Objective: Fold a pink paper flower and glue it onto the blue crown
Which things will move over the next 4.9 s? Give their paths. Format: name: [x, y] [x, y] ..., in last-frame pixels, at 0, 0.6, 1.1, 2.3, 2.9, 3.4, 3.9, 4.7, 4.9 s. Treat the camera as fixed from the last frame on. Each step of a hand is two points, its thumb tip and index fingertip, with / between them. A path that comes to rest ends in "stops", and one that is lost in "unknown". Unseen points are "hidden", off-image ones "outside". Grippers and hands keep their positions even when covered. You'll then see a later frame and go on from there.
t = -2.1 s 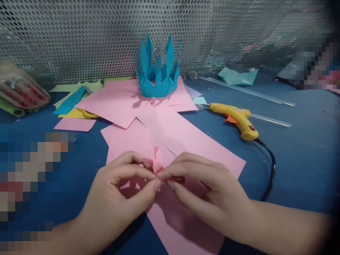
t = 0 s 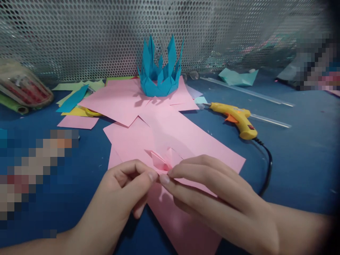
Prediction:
pink origami flower: [162, 164] [162, 165] [159, 168] [166, 164] [165, 166] [164, 166] [166, 164] [163, 169] [154, 166]
left hand: [160, 169]/[147, 194] [161, 169]/[138, 193] [164, 166]/[144, 190] [157, 178]/[165, 182] [151, 166]/[161, 173] [149, 173]/[165, 181] [154, 170]/[164, 182] [165, 173]/[165, 145] [165, 168]/[167, 147]
right hand: [184, 192]/[163, 190] [185, 195]/[162, 195] [180, 190]/[163, 185] [172, 168]/[166, 172] [170, 169]/[165, 170] [172, 169]/[165, 178] [176, 164]/[167, 175] [178, 175]/[165, 182] [175, 179]/[161, 185]

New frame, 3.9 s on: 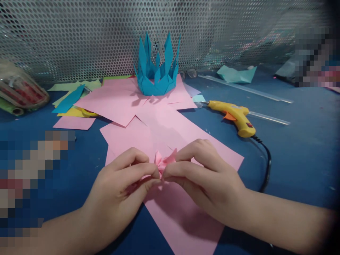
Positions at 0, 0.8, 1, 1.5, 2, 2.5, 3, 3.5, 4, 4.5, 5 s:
pink origami flower: [163, 164] [159, 170] [150, 167] [152, 174] [159, 173] [163, 179] [165, 174] [167, 163] [163, 162] [158, 163] [159, 161]
left hand: [151, 171]/[160, 183] [162, 174]/[162, 145] [161, 169]/[163, 147] [162, 172]/[164, 145] [155, 177]/[166, 180] [157, 185]/[173, 195] [156, 193]/[168, 201] [156, 172]/[144, 174] [152, 170]/[148, 170] stops
right hand: [172, 164]/[163, 176] [174, 175]/[161, 183] [171, 181]/[156, 187] [181, 191]/[165, 192] [175, 184]/[165, 183] [175, 188]/[165, 189] [184, 201]/[174, 200] [178, 186]/[166, 189] [174, 177]/[168, 183] [175, 166]/[176, 178] [177, 171]/[173, 178]

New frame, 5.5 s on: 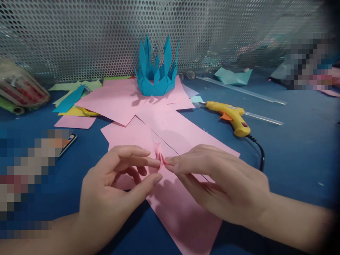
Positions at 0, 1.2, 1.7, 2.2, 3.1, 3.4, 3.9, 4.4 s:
pink origami flower: [160, 158] [163, 152] [165, 154] [165, 167] [161, 173] stops
left hand: [153, 171]/[149, 159] [149, 180]/[163, 155] [147, 187]/[168, 167] [158, 171]/[167, 171] [153, 184]/[162, 190] [153, 178]/[165, 185] [154, 181]/[167, 186] [158, 185]/[167, 189]
right hand: [177, 167]/[169, 177] [179, 157]/[167, 155] [181, 156]/[172, 160] [174, 170]/[169, 176] [179, 189]/[169, 190] [179, 187]/[175, 193] [183, 184]/[181, 201] [179, 195]/[180, 216]

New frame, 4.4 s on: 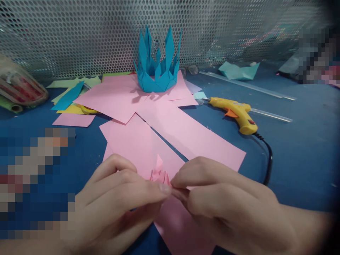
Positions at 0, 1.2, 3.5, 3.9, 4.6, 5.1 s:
pink origami flower: [160, 175] [166, 178] [171, 166] [172, 168] [171, 174] [168, 178]
smartphone: [31, 169] [31, 169] [26, 175] [29, 171] [26, 173] [2, 180]
left hand: [159, 188]/[169, 194] [156, 181]/[171, 177] [49, 153]/[33, 151] [52, 144]/[35, 148] [51, 146]/[34, 143] [161, 184]/[160, 195]
right hand: [181, 199]/[184, 224] [181, 187]/[210, 216] [201, 174]/[224, 200] [204, 176]/[227, 205] [203, 177]/[216, 203] [201, 171]/[218, 194]

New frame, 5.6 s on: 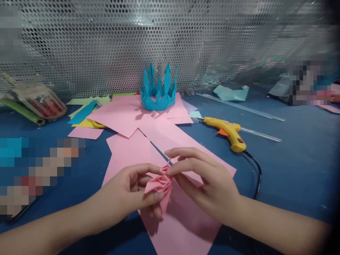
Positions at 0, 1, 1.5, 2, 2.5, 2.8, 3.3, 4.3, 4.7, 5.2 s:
pink origami flower: [160, 186] [153, 173] [153, 174] [153, 176] [156, 177] [150, 171] [150, 172] [151, 172] [152, 172] [154, 173]
left hand: [172, 190]/[169, 181] [158, 180]/[156, 170] [154, 187]/[145, 160] [150, 187]/[139, 171] [159, 184]/[146, 157] [156, 179]/[148, 159] [158, 178]/[146, 159] [152, 183]/[132, 176] [150, 184]/[139, 185] [148, 184]/[156, 185]
right hand: [178, 170]/[167, 175] [164, 181]/[158, 184] [159, 184]/[156, 184] [160, 185]/[159, 185] [167, 181]/[161, 197] [168, 186]/[156, 193] [159, 184]/[154, 185] [160, 185]/[153, 188] [161, 186]/[155, 189] [166, 190]/[157, 191]

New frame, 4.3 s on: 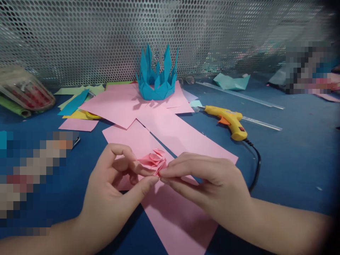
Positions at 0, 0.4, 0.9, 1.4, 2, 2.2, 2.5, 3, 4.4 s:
pink origami flower: [154, 163] [154, 163] [157, 164] [156, 173] [163, 186] [163, 188] [164, 189] [166, 190] [158, 172]
left hand: [155, 174]/[133, 168] [153, 175]/[141, 177] [151, 176]/[159, 176] [145, 169]/[156, 175] [147, 181]/[164, 189] [146, 183]/[166, 190] [150, 184]/[166, 191] [153, 189]/[166, 196] [152, 181]/[157, 187]
right hand: [164, 176]/[157, 179] [165, 177]/[159, 180] [170, 181]/[161, 182] [163, 181]/[158, 183] [155, 194]/[162, 186] [152, 192]/[161, 188] [156, 180]/[165, 191] [164, 177]/[169, 190] [160, 185]/[167, 177]

